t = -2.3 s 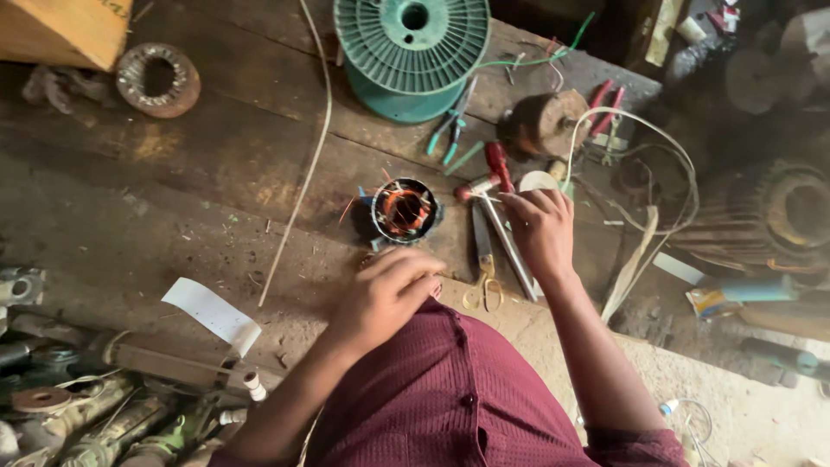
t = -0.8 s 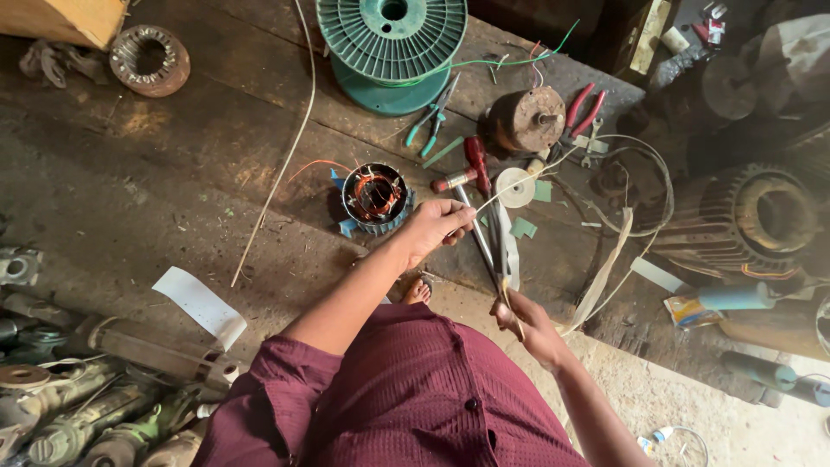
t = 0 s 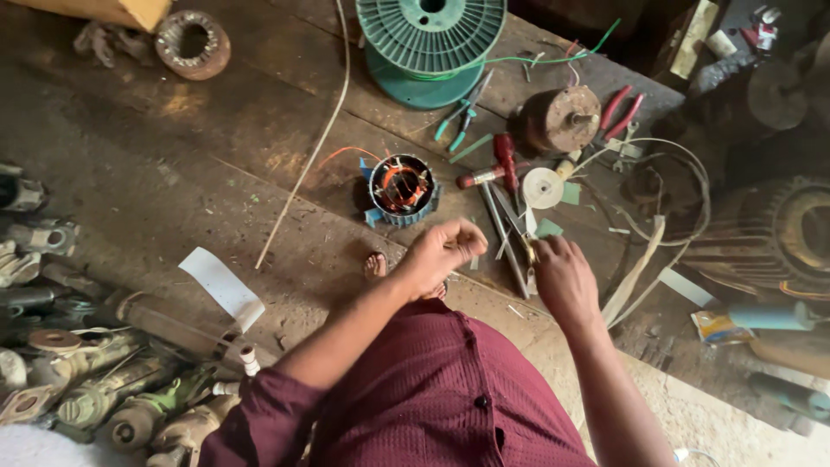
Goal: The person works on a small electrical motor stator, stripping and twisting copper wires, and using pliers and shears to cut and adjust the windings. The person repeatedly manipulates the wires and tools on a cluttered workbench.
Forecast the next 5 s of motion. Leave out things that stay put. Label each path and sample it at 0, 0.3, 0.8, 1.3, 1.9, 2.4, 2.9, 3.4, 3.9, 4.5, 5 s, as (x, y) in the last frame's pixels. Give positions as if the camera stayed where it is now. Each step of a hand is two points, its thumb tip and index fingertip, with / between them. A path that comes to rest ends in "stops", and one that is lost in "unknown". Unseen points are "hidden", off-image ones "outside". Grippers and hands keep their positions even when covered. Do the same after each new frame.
brass-handled shears: (525, 241) (505, 241) stops
short thin sleeve piece: (462, 245) (460, 264) (452, 257) (463, 246) (484, 228) (442, 225) (434, 233) (412, 236) (389, 221) (367, 206) hidden
left hand: (479, 249)/(483, 246) (452, 263)/(451, 250) (381, 195)/(375, 187) (384, 256)/(384, 246) (374, 213)/(374, 205) (364, 198)/(363, 193) (363, 201)/(357, 196) (360, 210)/(375, 193) (365, 266)/(368, 266) (350, 297)/(355, 293) (285, 216)/(275, 206)
right hand: (528, 251)/(530, 243) (464, 278)/(463, 270) (443, 267)/(443, 256) (389, 243)/(389, 226) (448, 212)/(444, 214) (405, 212)/(423, 196) (399, 220)/(417, 208) (383, 225)/(395, 205) (379, 243)/(386, 223) (375, 228)/(374, 213) (494, 277)/(502, 267)

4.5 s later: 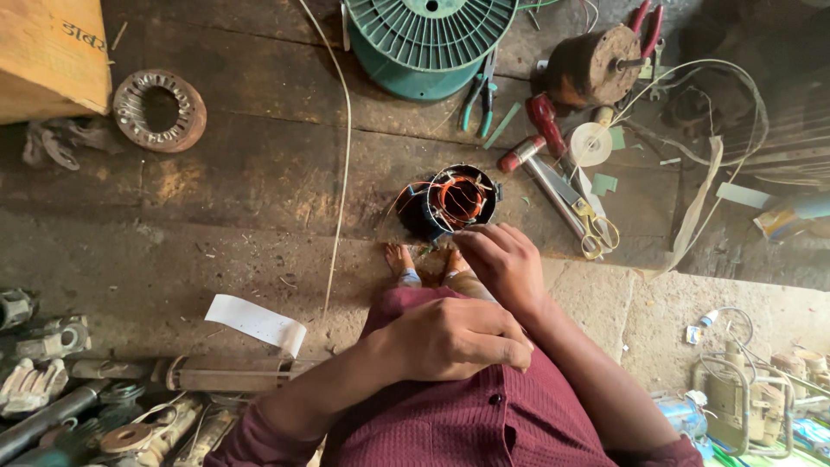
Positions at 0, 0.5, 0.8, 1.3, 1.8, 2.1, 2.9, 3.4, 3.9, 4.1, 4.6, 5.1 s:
brass-handled shears: (581, 211) (581, 211) (576, 213) (508, 292) (397, 271) (396, 264) (397, 262) (607, 209) (603, 200) (606, 210) stops
long thick cream sleeving: (349, 123) (349, 123) (353, 105) (331, 91) (319, 88) (313, 85) (343, 80) (314, 56) stops
short thin sleeve piece: (444, 228) hidden hidden hidden hidden hidden hidden hidden hidden hidden (565, 240) hidden
short thick sleeve piece: hidden hidden hidden hidden hidden hidden hidden (280, 246) (465, 275) (482, 269) (524, 253) (565, 238)
left hand: (507, 362)/(523, 364) (334, 253)/(318, 245) (323, 272)/(317, 264) (338, 227)/(333, 182) (309, 235)/(260, 208) (307, 253)/(271, 222) (305, 243)/(275, 220) (276, 245)/(279, 224) (459, 298)/(454, 284) (512, 314)/(520, 301) (466, 249)/(474, 243) (517, 266)/(504, 264)
right hand: (460, 250)/(457, 235) (570, 248)/(576, 235) (587, 249)/(596, 244) (512, 332)/(533, 316) (427, 317)/(450, 292) (425, 309)/(441, 287) (431, 312)/(455, 301) (583, 254)/(576, 262) (579, 237)/(579, 217) (511, 306)/(504, 283) (548, 252)/(552, 227) (556, 251)/(575, 215)

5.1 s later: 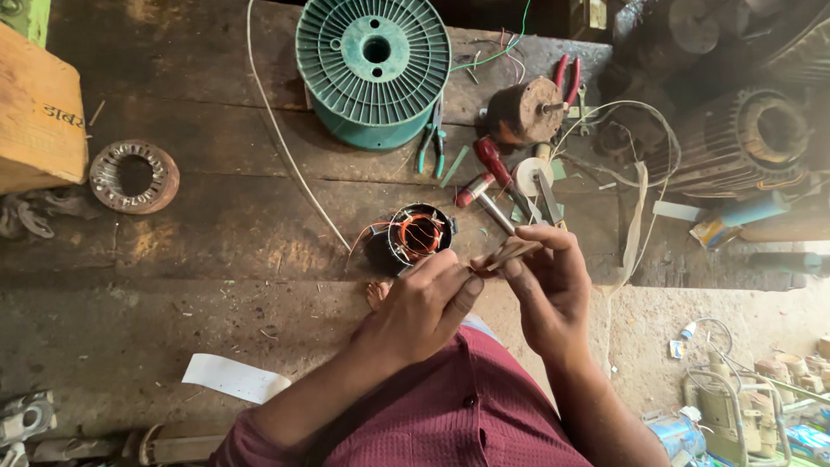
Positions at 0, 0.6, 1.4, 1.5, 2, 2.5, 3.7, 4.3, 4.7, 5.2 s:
left hand: (477, 283)/(468, 284) (479, 281)/(470, 280) (472, 271)/(478, 255) (458, 255)/(469, 247) (455, 253)/(468, 246) (382, 228)/(366, 198) (375, 274)/(366, 266) (348, 315)/(332, 309) (416, 260)/(417, 251) (420, 256)/(424, 248)
right hand: (510, 265)/(520, 232) (516, 266)/(529, 232) (472, 277)/(490, 226) (461, 274)/(465, 246) (443, 259)/(445, 245) (443, 274)/(440, 248) (493, 223)/(478, 230) (481, 249)/(475, 243) (466, 267)/(458, 249) (459, 272)/(448, 255)

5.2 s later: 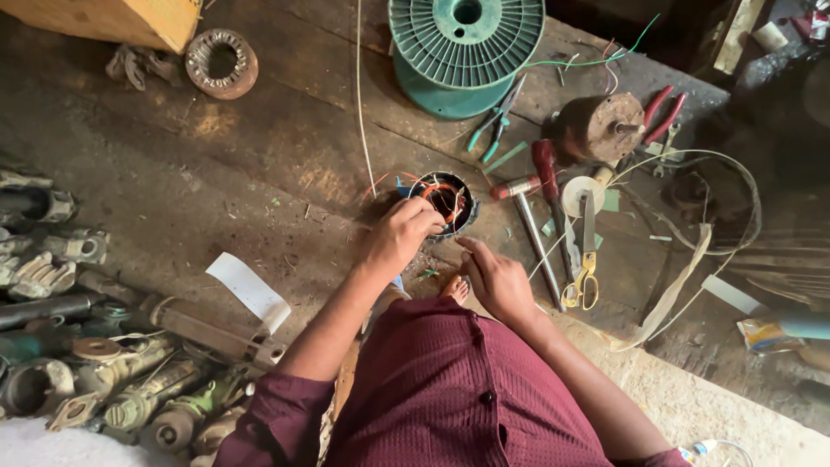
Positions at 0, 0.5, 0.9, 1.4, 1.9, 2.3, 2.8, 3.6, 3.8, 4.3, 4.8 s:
brass-handled shears: (587, 259) (587, 259) (587, 259) (585, 234) (572, 244) (539, 243) (511, 255) (554, 273) (541, 279) (496, 260) (462, 248)
small motor stator with copper windings: (441, 204) (441, 204) (441, 204) (441, 204) (441, 204) (441, 204) (441, 204) (459, 172) (461, 174) (466, 179) (466, 179)
left hand: (435, 228)/(440, 220) (443, 222)/(439, 216) (440, 220)/(437, 213) (382, 258)/(381, 245) (494, 276)/(494, 253) (518, 270)/(500, 262) (520, 278)/(504, 282) (424, 201)/(407, 173) (465, 202)/(465, 170) (397, 246)/(407, 249) (396, 252)/(404, 256)
right hand: (465, 258)/(462, 239) (451, 260)/(450, 257) (449, 262)/(449, 257) (575, 244)/(593, 228) (580, 241)/(571, 233) (521, 277)/(541, 220) (522, 269)/(519, 234) (547, 279)/(543, 274) (533, 284)/(531, 268) (492, 271)/(491, 249) (463, 252)/(457, 231)

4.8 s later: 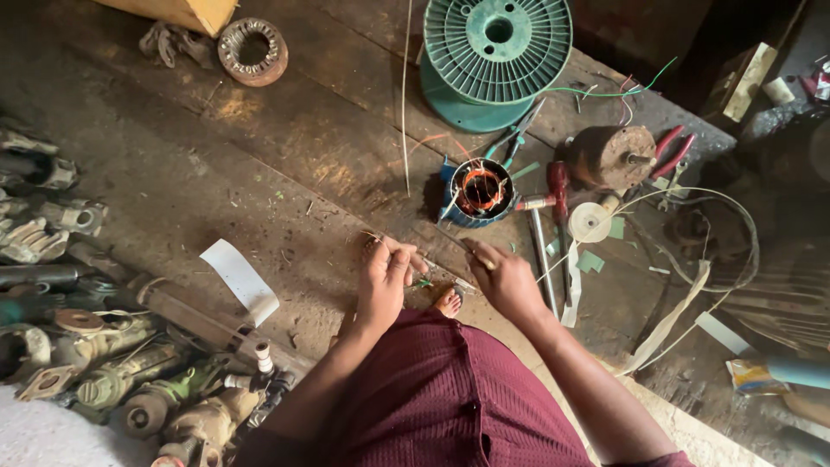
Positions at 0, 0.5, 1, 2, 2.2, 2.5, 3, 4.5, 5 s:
brass-handled shears: (473, 252) (466, 272) (467, 271) (487, 254) (472, 267) (473, 262) stops
left hand: (406, 250)/(413, 256) (413, 265)/(418, 261) (416, 262)/(417, 259) (432, 260)/(438, 256) (405, 252)/(417, 244) (400, 254)/(416, 243) (402, 257)/(412, 250) (405, 258)/(409, 252) (400, 253)/(409, 240)

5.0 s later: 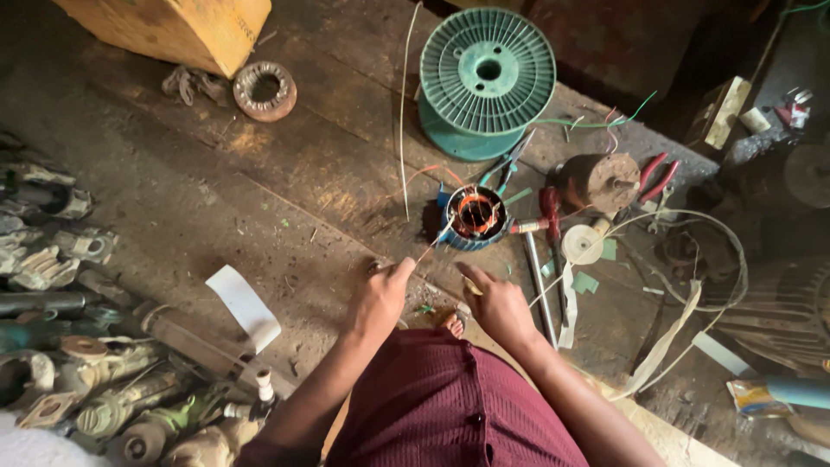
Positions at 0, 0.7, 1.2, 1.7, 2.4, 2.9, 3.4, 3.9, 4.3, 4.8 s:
brass-handled shears: (469, 283) (471, 277) (455, 290) (462, 278) (475, 271) (465, 272) (454, 281) (464, 283) (468, 277) (451, 286)
left hand: (397, 278)/(406, 266) (400, 280)/(410, 263) (407, 267)/(408, 264) (397, 276)/(407, 260) (418, 270)/(414, 273) (398, 270)/(410, 253) (403, 271)/(404, 266) (405, 267)/(414, 257) (407, 273)/(419, 259) (409, 261)/(410, 259)

